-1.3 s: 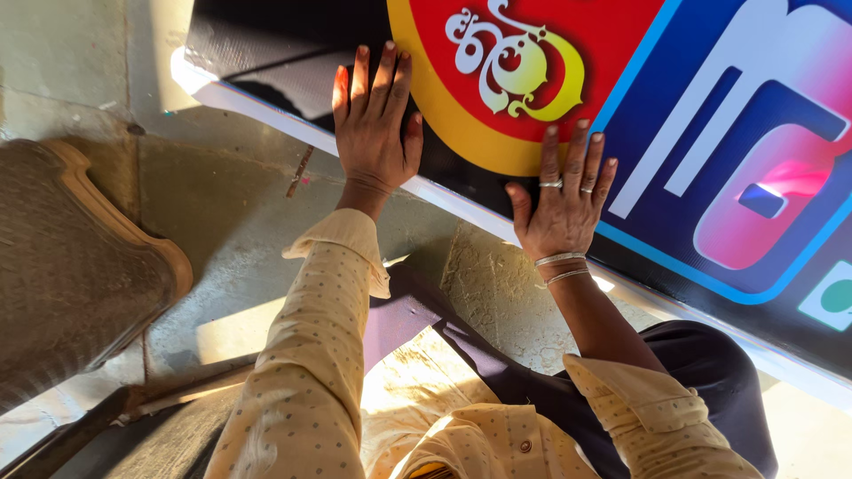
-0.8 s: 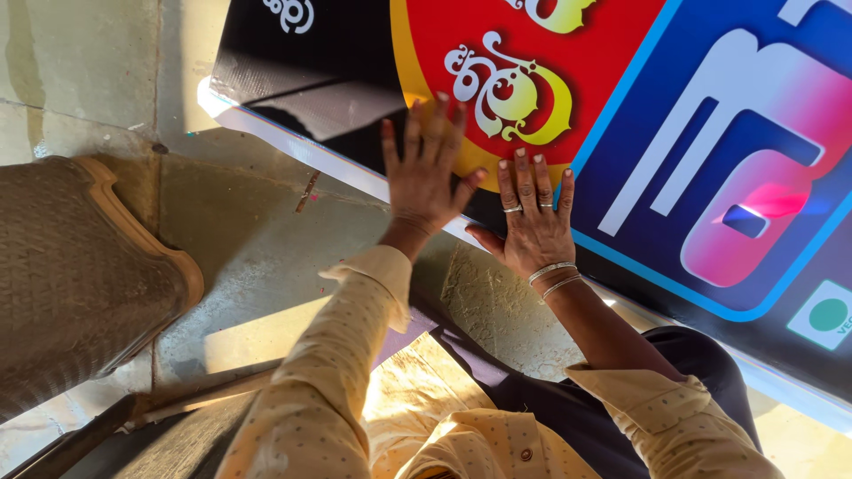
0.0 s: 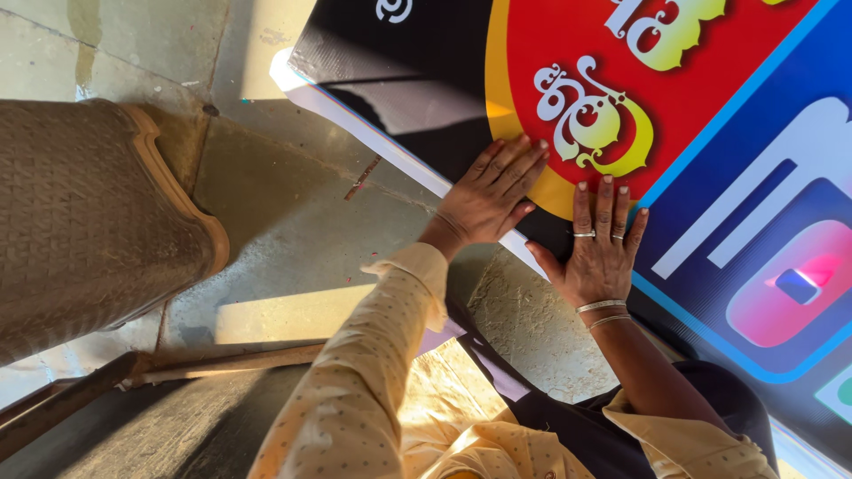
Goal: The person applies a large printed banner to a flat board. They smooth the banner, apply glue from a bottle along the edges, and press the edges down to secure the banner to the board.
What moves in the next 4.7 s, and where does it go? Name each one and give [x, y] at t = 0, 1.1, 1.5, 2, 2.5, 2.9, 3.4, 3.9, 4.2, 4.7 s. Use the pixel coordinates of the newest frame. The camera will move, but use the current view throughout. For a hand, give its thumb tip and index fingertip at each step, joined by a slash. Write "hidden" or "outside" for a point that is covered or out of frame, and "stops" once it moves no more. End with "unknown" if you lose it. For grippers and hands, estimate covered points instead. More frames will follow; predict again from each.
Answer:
large colorful printed banner on board: [692, 153] [692, 153] [692, 153] [692, 153] [692, 153] [692, 153] [692, 153] [618, 178] [611, 185] [614, 191]
left hand: [532, 200]/[540, 149] [498, 202]/[500, 149] [556, 254]/[571, 203] [543, 248]/[576, 211] [558, 242]/[579, 200] [545, 233]/[564, 189] [528, 227]/[536, 179] [535, 238]/[498, 215] [479, 246]/[517, 241] [505, 226]/[508, 225]
right hand: [527, 246]/[583, 184] [573, 219]/[621, 183] [585, 222]/[628, 189] [567, 217]/[621, 193] [722, 364]/[762, 378] [754, 429]/[723, 396] [800, 411]/[788, 387] [810, 406]/[798, 389] [806, 400]/[795, 387] [804, 395]/[797, 390]

